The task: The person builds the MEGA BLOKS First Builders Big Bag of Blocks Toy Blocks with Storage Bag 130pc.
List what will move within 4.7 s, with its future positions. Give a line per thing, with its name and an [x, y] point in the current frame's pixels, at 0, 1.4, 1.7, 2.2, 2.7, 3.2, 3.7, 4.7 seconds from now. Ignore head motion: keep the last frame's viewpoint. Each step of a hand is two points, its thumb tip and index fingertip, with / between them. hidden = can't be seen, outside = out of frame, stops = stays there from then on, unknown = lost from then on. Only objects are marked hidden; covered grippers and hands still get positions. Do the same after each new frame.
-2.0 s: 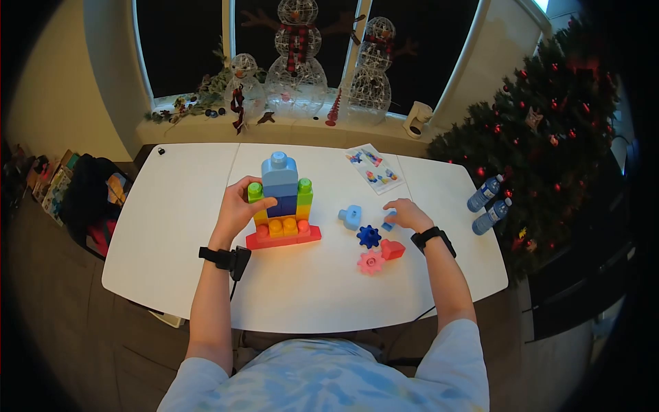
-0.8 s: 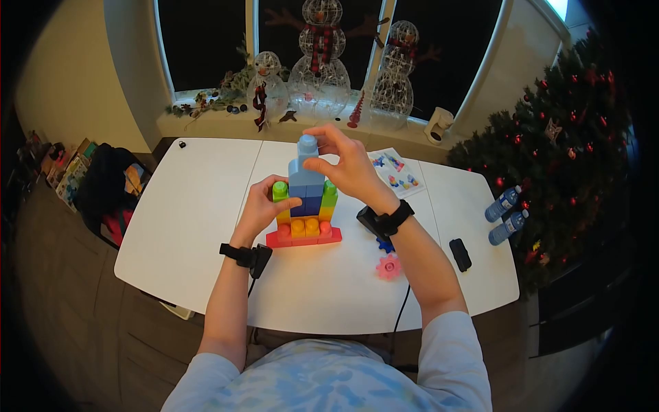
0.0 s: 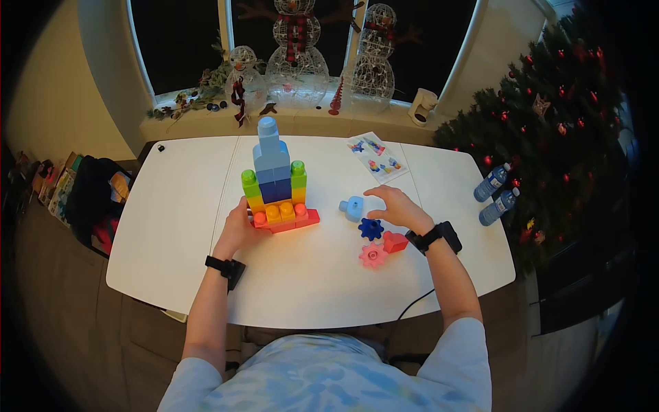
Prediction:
multicolored block tower: [276, 191] [278, 166] stops
small light blue block: [269, 133] [271, 108] stops
light blue gear-holder block: [352, 209] [378, 205] [398, 189] [411, 190] [362, 176] [334, 180] [321, 188] [291, 218]
dark blue gear: [371, 229] [371, 229] [371, 229] [373, 233] [326, 192] [301, 191] [302, 196] [295, 230]
left hand: [272, 230]/[259, 198] [276, 216]/[269, 209] [351, 225]/[352, 208] [372, 240]/[376, 224] [328, 192]/[327, 183] [293, 191]/[303, 174] [298, 197]/[299, 191] [360, 247]/[351, 223]
right hand: [369, 213]/[366, 192] [372, 221]/[379, 199] [386, 195]/[397, 182] [416, 173]/[409, 178] [361, 177]/[363, 157] [332, 194]/[334, 167] [320, 201]/[323, 177] [395, 255]/[402, 230]

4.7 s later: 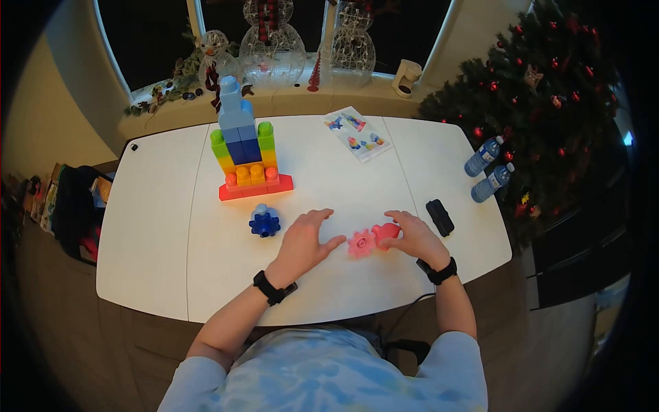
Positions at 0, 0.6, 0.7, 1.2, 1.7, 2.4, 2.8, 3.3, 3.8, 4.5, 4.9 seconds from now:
light blue gear-holder block: [262, 211] [262, 211] [262, 211] [262, 211] [262, 211] [265, 210] [233, 183] [239, 167] stops
dark blue gear: [265, 225] [265, 225] [265, 225] [265, 225] [265, 224] [265, 222] [230, 196] [234, 177] [238, 180] stops
pink gear: [361, 243] [339, 214] [335, 212] [324, 219] [305, 214] [306, 212] [305, 212] [308, 212] [307, 211] [300, 212] [275, 179]
coral red gear-holder block: [386, 235] [363, 217] [359, 215] [349, 217] [322, 213] [315, 205] [315, 205] [317, 203] [316, 203] [307, 204] [281, 165]
left hand: [339, 237]/[328, 210] [338, 219]/[329, 216] [334, 222]/[324, 216] [315, 226]/[311, 212] [306, 222]/[300, 205] [271, 234]/[262, 194] [239, 210]/[227, 172] [240, 184]/[233, 153] [243, 187]/[239, 160] [244, 193]/[238, 162] [242, 195]/[235, 163]
right hand: [380, 241]/[387, 213] [357, 232]/[362, 195] [352, 232]/[360, 193] [342, 236]/[350, 195] [318, 230]/[322, 190] [308, 223]/[306, 192] [304, 221]/[312, 189] [312, 217]/[315, 190] [310, 218]/[315, 189] [298, 219]/[303, 188] [275, 183]/[281, 152]

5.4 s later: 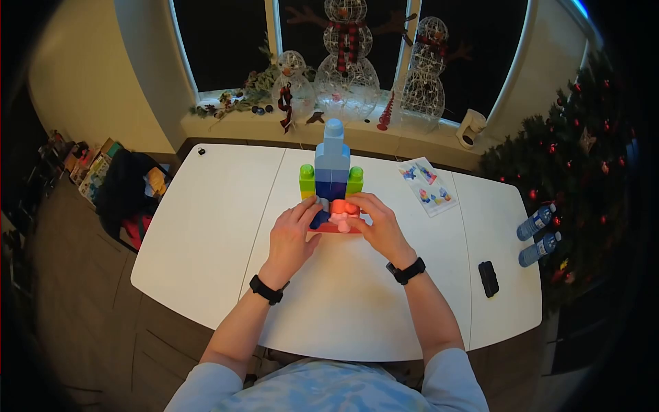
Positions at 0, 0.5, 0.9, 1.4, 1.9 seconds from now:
left hand: [317, 233]/[319, 203] [318, 233]/[320, 203] [321, 233]/[322, 201] [284, 248]/[269, 211] [263, 271]/[257, 246]
right hand: [348, 217]/[350, 197] [346, 205]/[346, 200] [345, 205]/[346, 202] [413, 247]/[417, 230] [449, 275]/[457, 264]

